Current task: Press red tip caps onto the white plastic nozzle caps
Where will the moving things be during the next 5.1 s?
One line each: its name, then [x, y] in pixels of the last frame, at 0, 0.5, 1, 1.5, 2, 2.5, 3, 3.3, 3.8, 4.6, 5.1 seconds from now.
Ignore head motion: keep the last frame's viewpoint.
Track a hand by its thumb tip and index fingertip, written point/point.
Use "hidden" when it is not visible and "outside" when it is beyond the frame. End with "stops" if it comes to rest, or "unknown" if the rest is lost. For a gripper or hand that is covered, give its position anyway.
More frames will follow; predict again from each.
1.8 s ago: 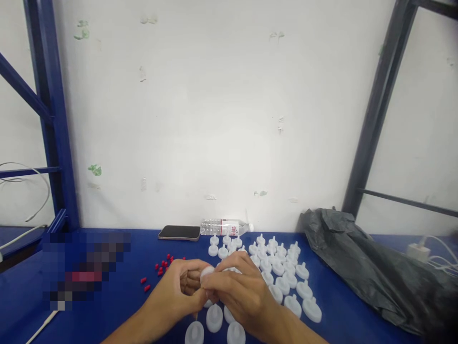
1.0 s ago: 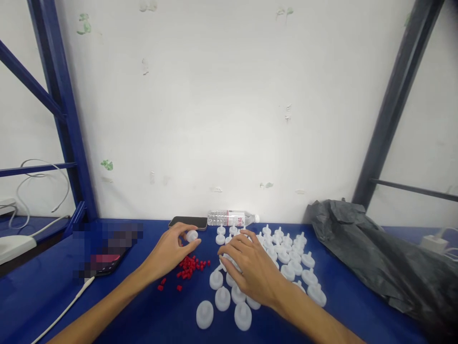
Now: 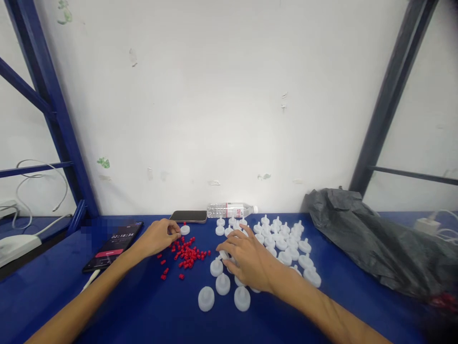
white plastic nozzle cap: [224, 254] [224, 237] [224, 239] [220, 243] [218, 249] [212, 234] [169, 233] stops
white plastic nozzle cap: hidden hidden hidden hidden hidden [230, 265] [230, 265] [230, 265] [229, 264] [227, 244] [228, 246]
red tip cap: hidden [191, 226] [213, 238] [211, 242] [209, 247] [202, 233] hidden hidden hidden [172, 227] [172, 227]
red tip cap: hidden hidden hidden hidden hidden hidden hidden hidden hidden [208, 237] [219, 245]
left hand: [182, 234]/[180, 236] [193, 222]/[193, 227] [214, 237]/[213, 240] [210, 239]/[213, 251] [209, 242]/[203, 263] [201, 231]/[194, 246] [168, 225]/[161, 235] [173, 222]/[169, 227] [195, 238]/[194, 239] [210, 238]/[211, 238] [220, 248]/[222, 247]
right hand: [225, 260]/[217, 252] [224, 243]/[223, 233] [221, 247]/[221, 234] [220, 250]/[216, 236] [219, 255]/[214, 243] [223, 244]/[216, 226] [225, 253]/[229, 255] [226, 253]/[219, 248] [225, 259]/[222, 255] [224, 250]/[220, 244] [219, 256]/[224, 240]

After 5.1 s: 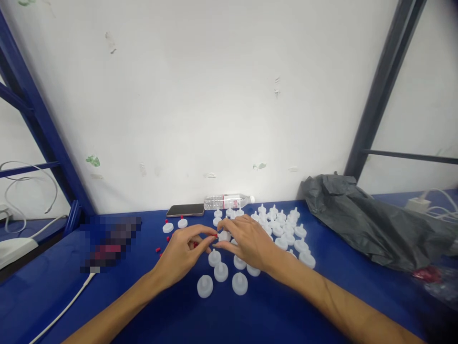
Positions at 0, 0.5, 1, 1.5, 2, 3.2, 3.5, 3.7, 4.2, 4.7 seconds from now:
white plastic nozzle cap: [224, 236] [223, 234] [218, 238] [212, 239] [212, 234] [202, 226] stops
red tip cap: [215, 236] [213, 233] hidden hidden hidden [201, 219] stops
left hand: [216, 238]/[218, 237] [213, 235]/[216, 234] [209, 238]/[204, 256] [211, 236]/[209, 252] [210, 233]/[208, 250] [183, 221]/[186, 221] [181, 225]/[180, 228] [182, 226]/[180, 230] [185, 229]/[182, 233] [187, 229]/[182, 238]
right hand: [216, 246]/[220, 231] [217, 243]/[216, 230] [216, 249]/[212, 234] [217, 248]/[209, 241] [219, 242]/[208, 240] [223, 240]/[223, 239] [223, 243]/[219, 235] stops

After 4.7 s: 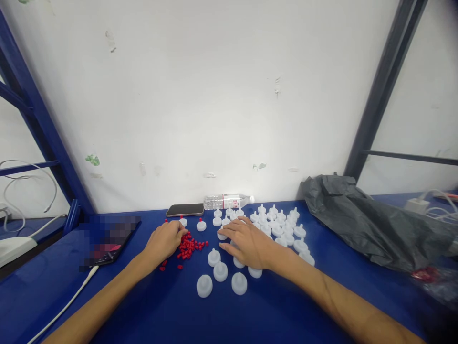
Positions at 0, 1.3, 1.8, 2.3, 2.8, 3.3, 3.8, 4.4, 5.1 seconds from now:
white plastic nozzle cap: [223, 234] [223, 235] [221, 231] [218, 237] [216, 233] [190, 219] [190, 228] stops
left hand: [186, 229]/[181, 238] [212, 231]/[213, 230] [210, 231]/[213, 230] [206, 236]/[206, 249] [207, 232]/[209, 242] [186, 216]/[190, 216] [188, 221]/[194, 216] [195, 235]/[192, 239] [192, 230]/[191, 235]
right hand: [222, 246]/[218, 236] [222, 239]/[217, 234] [221, 238]/[217, 232] [219, 243]/[222, 246] [218, 239]/[213, 236] [231, 220]/[233, 225] [228, 229]/[233, 237] [227, 230]/[233, 240] [225, 229]/[229, 237]

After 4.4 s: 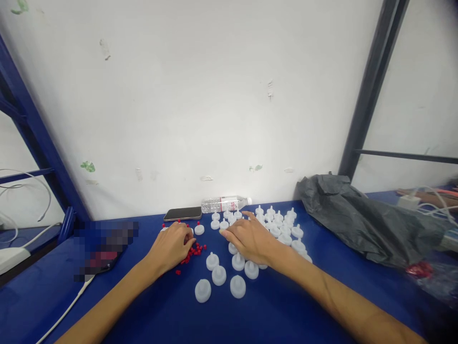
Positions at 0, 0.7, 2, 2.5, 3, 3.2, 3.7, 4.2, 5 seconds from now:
white plastic nozzle cap: [224, 226] [225, 226] [221, 236] [217, 237] [215, 247] [214, 248] [195, 223] [179, 227] [178, 231]
red tip cap: hidden hidden [212, 233] [208, 235] [210, 244] [207, 246] [189, 222] hidden hidden
left hand: [194, 239]/[190, 244] [190, 235]/[189, 239] [207, 238]/[213, 238] [207, 237]/[210, 236] [205, 245]/[208, 256] [203, 245]/[206, 259] [187, 223]/[192, 222] [175, 225]/[169, 234] [175, 227]/[174, 231]
right hand: [225, 233]/[232, 243] [223, 232]/[228, 240] [220, 244]/[210, 230] [216, 245]/[206, 234] [218, 247]/[216, 255] [216, 248]/[215, 257] [219, 236]/[218, 233] [218, 243]/[217, 241] [223, 237]/[234, 242]

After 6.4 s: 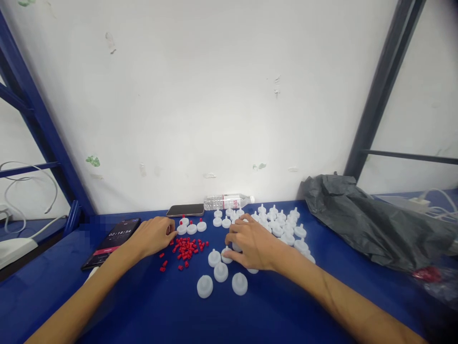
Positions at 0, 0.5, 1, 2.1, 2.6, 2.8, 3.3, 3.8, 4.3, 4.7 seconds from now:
white plastic nozzle cap: [227, 255] [227, 254] [223, 242] stops
left hand: [175, 232]/[171, 236] [174, 229]/[171, 234] [176, 232]/[173, 236] [181, 234]/[180, 238] [180, 234]/[180, 239] [180, 234]/[181, 238] [180, 231]/[180, 234] [176, 232]/[176, 233] [180, 233]/[180, 235] [181, 235]/[182, 238]
right hand: [224, 254]/[230, 247] [224, 262]/[229, 250] [222, 248]/[223, 237] [221, 245]/[219, 235] [221, 247]/[219, 236] [220, 247]/[218, 236] [222, 246]/[218, 235] [221, 248]/[219, 237] stops

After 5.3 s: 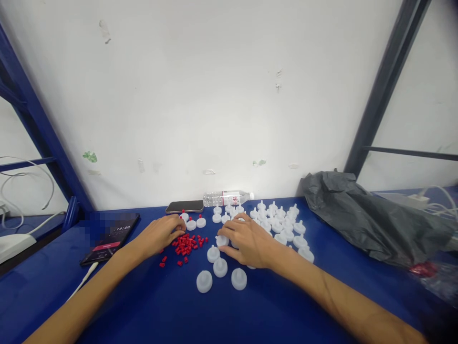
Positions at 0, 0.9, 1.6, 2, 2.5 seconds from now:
white plastic nozzle cap: [222, 241] [222, 235] [221, 233] [219, 235] [200, 219]
left hand: [182, 231]/[183, 233] [209, 236]/[216, 234] [208, 234]/[213, 229] [205, 236]/[205, 246] [196, 213]/[198, 217]
right hand: [220, 248]/[220, 237] [220, 240]/[216, 228] [219, 240]/[213, 225] [217, 243]/[207, 226] [219, 235]/[211, 217]

